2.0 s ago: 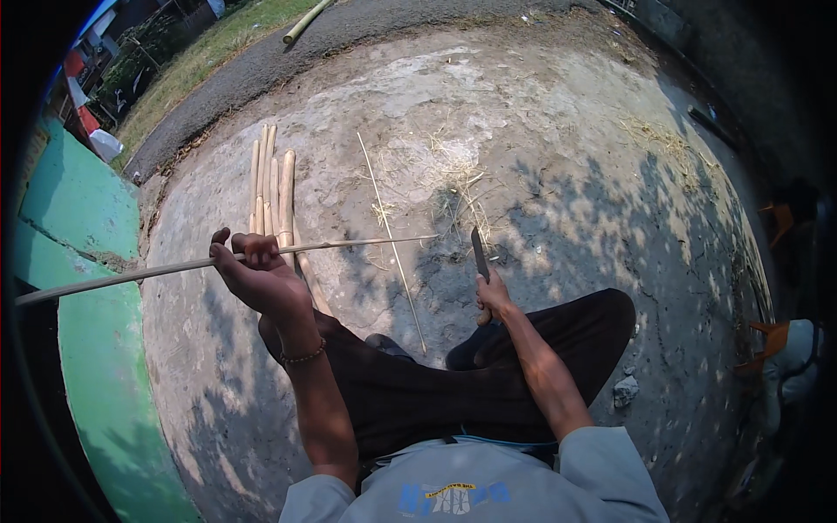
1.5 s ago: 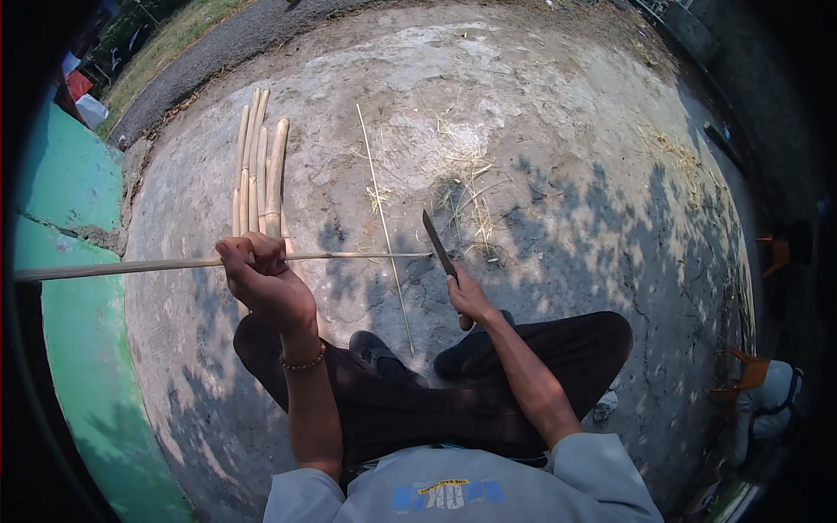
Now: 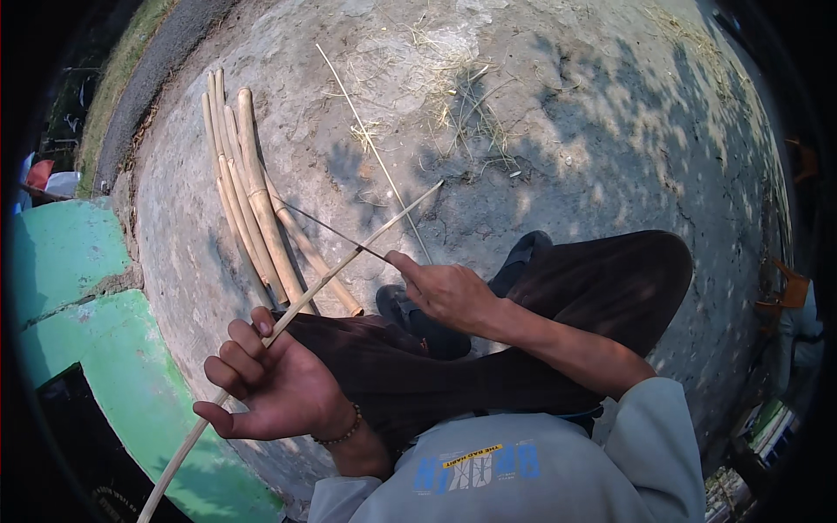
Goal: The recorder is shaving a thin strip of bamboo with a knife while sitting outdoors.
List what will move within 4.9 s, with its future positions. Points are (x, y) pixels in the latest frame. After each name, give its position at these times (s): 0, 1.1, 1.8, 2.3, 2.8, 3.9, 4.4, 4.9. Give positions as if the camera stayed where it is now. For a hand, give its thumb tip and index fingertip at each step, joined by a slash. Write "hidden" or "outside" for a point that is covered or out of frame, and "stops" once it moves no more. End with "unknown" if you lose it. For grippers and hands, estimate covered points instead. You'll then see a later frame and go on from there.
thin bamboo strip: (298, 305) (361, 260) (384, 242) (399, 230) (350, 260) (317, 308) (310, 273) (298, 274)
long knife with wooden handle: (361, 246) (400, 225) (373, 216) (411, 209) (429, 202) (401, 198) (462, 204) (454, 203)
left hand: (190, 400)/(244, 388) (203, 377)/(241, 365) unknown
right hand: (416, 276)/(401, 245) (429, 252)/(418, 219) (410, 264)/(396, 219) (438, 253)/(414, 209) (462, 234)/(442, 198) (442, 238)/(431, 199) (472, 234)/(471, 201) (465, 235)/(451, 201)

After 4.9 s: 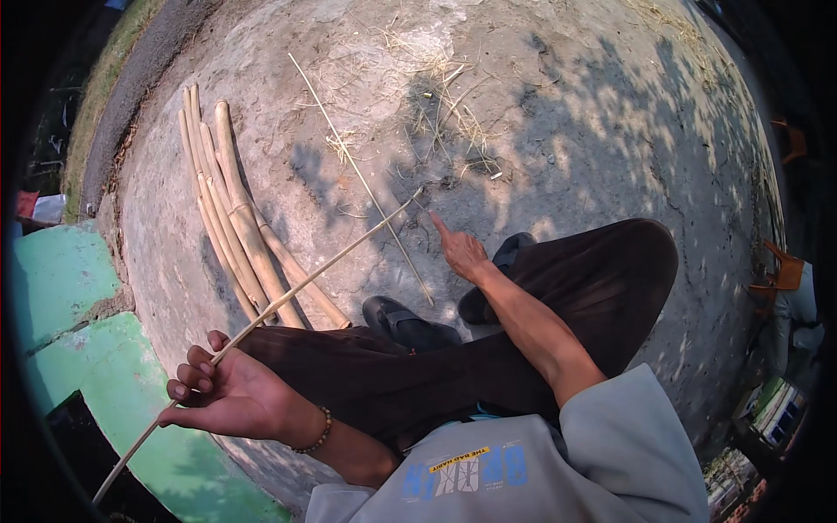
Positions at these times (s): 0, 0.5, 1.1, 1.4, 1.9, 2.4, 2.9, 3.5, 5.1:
thin bamboo strip: (271, 310) (225, 292) (236, 290) (231, 295) (235, 287) (237, 286) (233, 291) (229, 324) (143, 399)
long knife with wooden handle: (430, 212) (384, 174) (389, 211) (364, 222) (378, 206) (400, 207) (402, 214) (419, 216) (442, 200)
left hand: (160, 415)/(185, 387) (108, 400)/(131, 367) (126, 425)/(142, 396) (128, 428)/(141, 397) (127, 421)/(143, 393) (129, 428)/(150, 402) (131, 431)/(151, 405) (136, 447)/(151, 431) (133, 412)/(189, 381)
right hand: (443, 244)/(427, 210) (403, 203)/(395, 166) (416, 234)/(403, 209) (395, 249)/(383, 223) (400, 228)/(389, 204) (418, 234)/(403, 208) (419, 233)/(412, 213) (438, 235)/(435, 222) (443, 242)/(436, 220)

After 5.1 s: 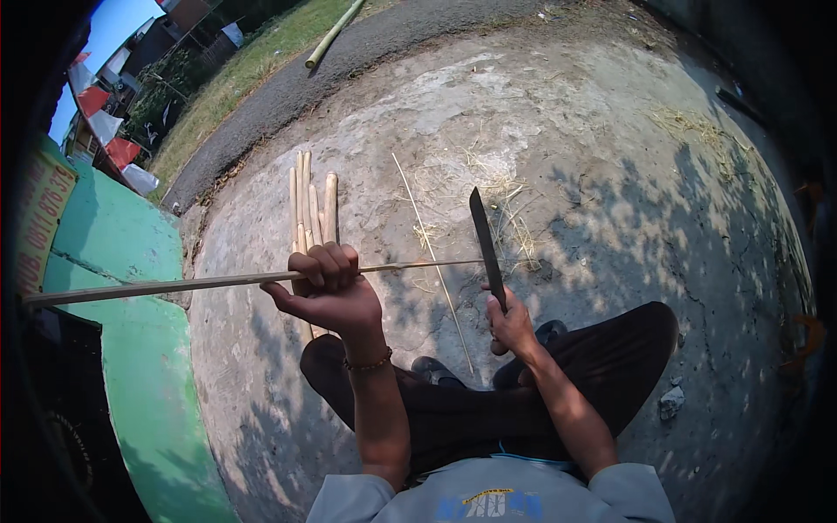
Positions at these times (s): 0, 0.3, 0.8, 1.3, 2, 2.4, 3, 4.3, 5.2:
thin bamboo strip: (275, 277) (271, 220) (453, 68) (559, 111) (588, 220) (487, 291) (468, 291) (349, 295) (389, 309)
long knife with wooden handle: (493, 268) (521, 257) (515, 200) (560, 199) (642, 193) (615, 215) (560, 233) (409, 279) (410, 293)
left hand: (260, 280)/(315, 283) (256, 216)/(326, 223) (464, 154)/(501, 181) (465, 261)/(483, 253) (477, 280)/(487, 266) (457, 305)/(448, 282) (370, 337)/(366, 322) (221, 366)/(281, 319) (234, 405)/(311, 359)
right hand: (490, 298)/(487, 284) (508, 282)/(502, 271) (496, 240)/(498, 216) (534, 222)/(537, 206) (631, 202)/(625, 176) (617, 223)/(610, 200) (557, 245)/(546, 226) (446, 335)/(442, 291) (462, 345)/(454, 306)

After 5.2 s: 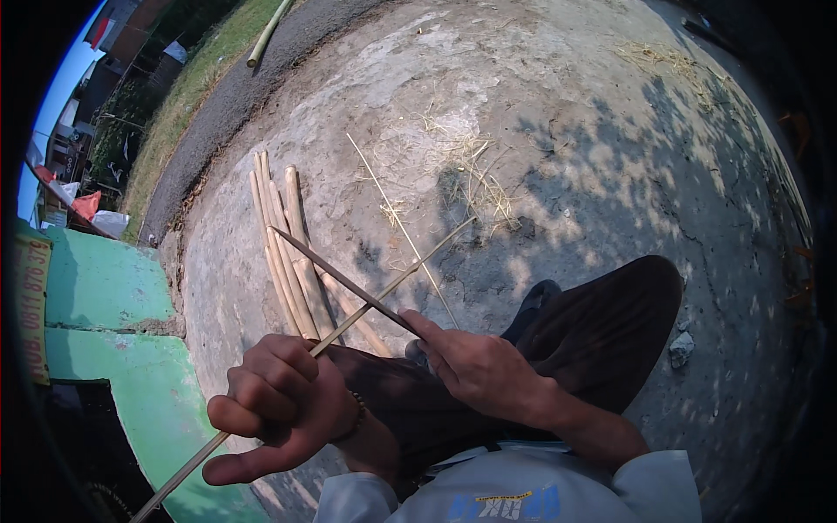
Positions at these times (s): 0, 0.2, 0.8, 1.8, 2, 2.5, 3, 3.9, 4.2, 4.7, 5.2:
thin bamboo strip: (330, 340) (334, 334) (324, 341) (296, 328) (305, 330) (310, 323) (316, 307) (346, 271) (345, 273) (304, 299) (319, 296)
long knife with wooden handle: (369, 299) (418, 265) (422, 266) (394, 281) (456, 268) (463, 251) (415, 265) (482, 252) (455, 254) (456, 239) (457, 266)
left hand: (202, 469)/(257, 413) (204, 470)/(264, 414) (189, 438)/(244, 409) (168, 407)/(220, 385) (176, 401)/(229, 382) (176, 409)/(229, 387) (157, 397)/(210, 376) (143, 357)/(203, 340) (138, 363)/(196, 348) (114, 373)/(159, 365) (119, 391)/(167, 383)
right hand: (437, 346)/(420, 305) (452, 313)/(443, 280) (441, 310)/(438, 283) (437, 314)/(433, 299) (467, 286)/(467, 281) (473, 276)/(475, 271) (447, 290)/(445, 281) (481, 266)/(484, 264) (459, 261)/(462, 265) (456, 257)/(457, 257) (462, 278)/(465, 279)

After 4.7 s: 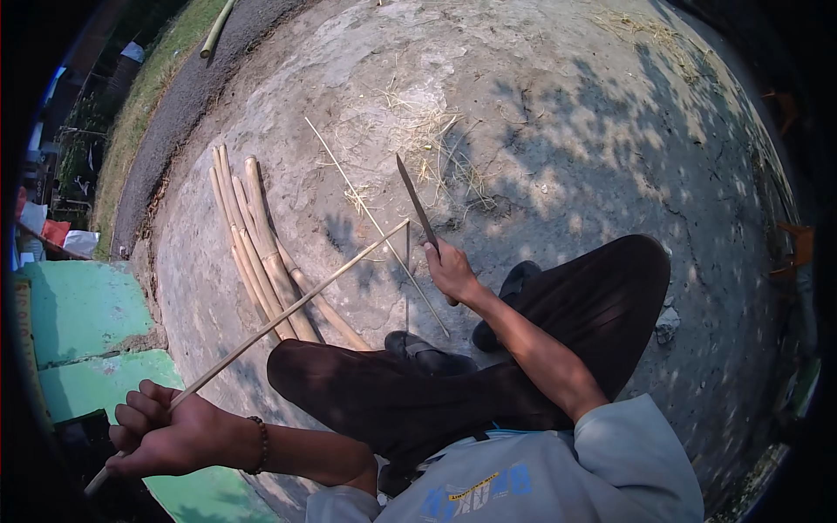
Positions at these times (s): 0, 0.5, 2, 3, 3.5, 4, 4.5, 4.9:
thin bamboo strip: (264, 331) (280, 324) (267, 310) (264, 313) (267, 315) (275, 316) (286, 337) (295, 333)
long knife with wooden handle: (426, 226) (430, 250) (412, 246) (415, 253) (433, 248) (423, 252) (407, 244) (425, 240)
left hand: (103, 453)/(139, 434) (114, 472)/(151, 452) (107, 399)/(128, 426) (99, 426)/(122, 416) (107, 427)/(133, 417) (110, 436)/(139, 425) (143, 460)/(162, 447) (166, 443)/(182, 432)
right hand: (428, 246)/(429, 245) (436, 262)/(440, 263) (423, 261)/(427, 259) (425, 265)/(430, 265) (447, 259)/(451, 258) (435, 261)/(440, 261) (425, 260)/(430, 258) (436, 246)/(442, 247)

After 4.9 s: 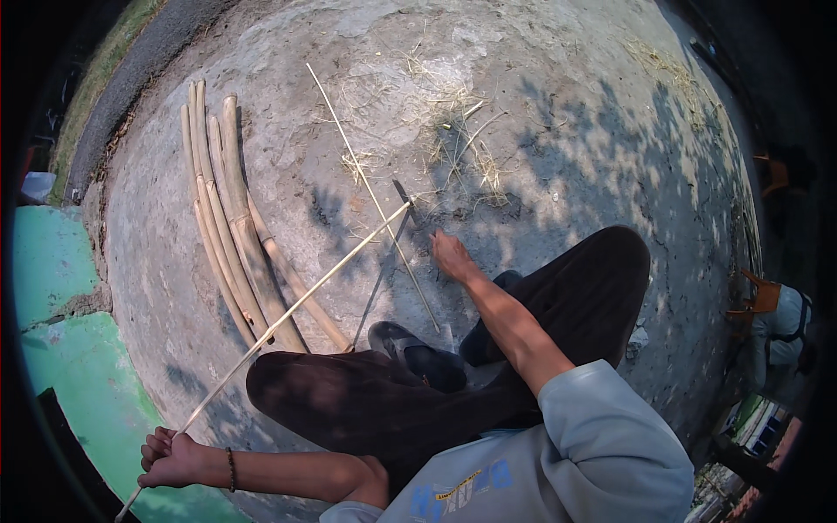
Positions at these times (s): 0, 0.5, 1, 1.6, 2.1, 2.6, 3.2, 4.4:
thin bamboo strip: (277, 324) (275, 334) (271, 334) (263, 362) (256, 423) (267, 328) (277, 329) (256, 401)
long knife with wooden handle: (421, 224) (416, 225) (427, 216) (422, 216) (396, 232) (419, 235) (434, 227) (432, 210)
left hand: (135, 472)/(151, 457) (147, 476)/(164, 463) (150, 469)/(165, 454) (155, 496)/(174, 479) outside/(193, 515) (147, 444)/(163, 433) (161, 441)/(174, 431) (185, 516)/(201, 500)
right hand: (433, 233)/(437, 234) (430, 240)/(436, 240) (439, 237)/(442, 236) (439, 231)/(442, 229) (406, 249)/(415, 248) (438, 245)/(445, 245) (449, 241)/(458, 242) (425, 217)/(429, 232)

